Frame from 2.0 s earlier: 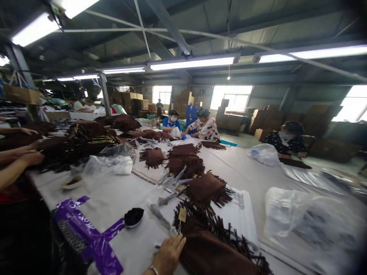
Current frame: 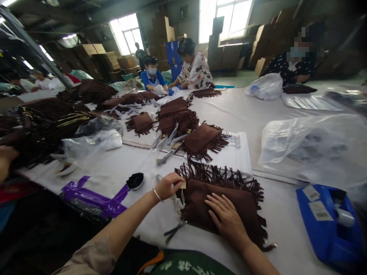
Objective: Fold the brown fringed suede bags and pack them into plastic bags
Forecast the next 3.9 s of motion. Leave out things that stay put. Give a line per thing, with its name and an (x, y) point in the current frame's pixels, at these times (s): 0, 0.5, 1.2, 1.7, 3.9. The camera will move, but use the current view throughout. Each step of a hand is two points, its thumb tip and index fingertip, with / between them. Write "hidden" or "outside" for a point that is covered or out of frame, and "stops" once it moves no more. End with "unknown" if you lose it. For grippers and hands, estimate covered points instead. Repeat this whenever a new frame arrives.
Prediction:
brown fringed suede bag: (218, 205) (224, 211) (228, 214) (226, 206) (220, 199)
left hand: (182, 182)/(185, 181) (168, 202)/(174, 194) (182, 234)/(174, 242) (198, 223)/(197, 225) (160, 213)/(157, 208)
right hand: (212, 212)/(206, 201) (174, 241)/(174, 231) (200, 221)/(190, 206) (200, 224)/(191, 207) (199, 219)/(192, 210)

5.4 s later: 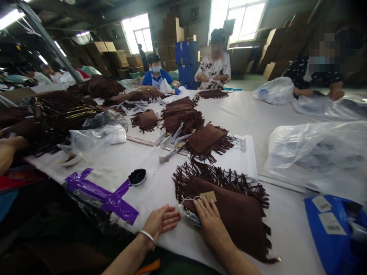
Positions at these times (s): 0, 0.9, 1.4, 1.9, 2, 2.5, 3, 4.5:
brown fringed suede bag: (228, 214) (231, 216) (221, 201) (218, 206) (217, 209) (227, 211) (226, 206) (223, 214)
left hand: (169, 203)/(175, 209) (204, 202)/(203, 186) (210, 209)/(216, 196) (237, 244)/(255, 230) (243, 246)/(262, 234) (246, 240)/(272, 244) (242, 236)/(265, 242) (179, 179)/(181, 180)
right hand: (203, 218)/(195, 202) (201, 238)/(192, 219) (232, 218)/(233, 203) outside/(280, 260) (305, 272)/(278, 261) (301, 232)/(267, 217) outside/(333, 267) (286, 231)/(268, 217)

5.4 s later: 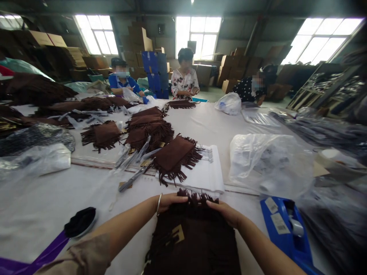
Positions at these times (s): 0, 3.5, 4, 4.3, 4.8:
brown fringed suede bag: (194, 238) hidden hidden hidden (206, 253)
clear plastic packing bag: (202, 170) (201, 172) (203, 177) (205, 179) (209, 186)
left hand: (188, 201)/(195, 205) (192, 176)/(188, 180) unknown

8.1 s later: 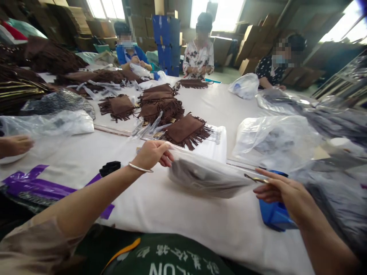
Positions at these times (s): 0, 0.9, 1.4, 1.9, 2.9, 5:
brown fringed suede bag: (209, 176) (195, 184) (194, 181) (196, 184) (199, 178) (199, 178)
clear plastic packing bag: (209, 172) (190, 191) (191, 189) (195, 197) (192, 191) (199, 167)
left hand: (172, 146)/(173, 153) (207, 232)/(203, 232) (219, 218)/(217, 221) (178, 213)/(189, 202) (157, 210)/(174, 207) unknown
right hand: (270, 182)/(262, 172) (225, 228)/(221, 216) (228, 238)/(223, 220) (230, 238)/(235, 220) (192, 221)/(184, 215) (287, 133)/(277, 135)

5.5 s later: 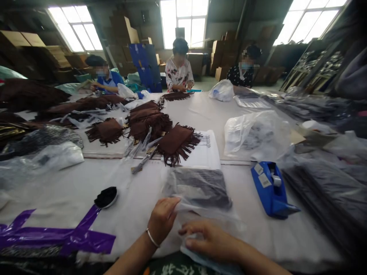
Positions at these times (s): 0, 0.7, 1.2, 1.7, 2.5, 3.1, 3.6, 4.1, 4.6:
clear plastic packing bag: (198, 200) (194, 203) (196, 204) (198, 204) (192, 207) (192, 203) (191, 202) (192, 202) (195, 204)
small white packet: (194, 252) (189, 185) (190, 191) stops
left hand: (175, 209)/(181, 201) (154, 234)/(168, 220) (157, 233)/(176, 219) (160, 248)/(171, 223) (159, 198)/(159, 192) (188, 202)/(186, 204) (189, 202)/(186, 203) (189, 202)/(186, 202) (187, 202)/(185, 205)
right hand: (189, 233)/(183, 231) (193, 207)/(184, 194) (226, 250)/(215, 235) (240, 246)/(224, 219) (227, 212)/(227, 216) (259, 206)/(254, 207) (299, 203)/(289, 200) (303, 203)/(298, 196) unknown

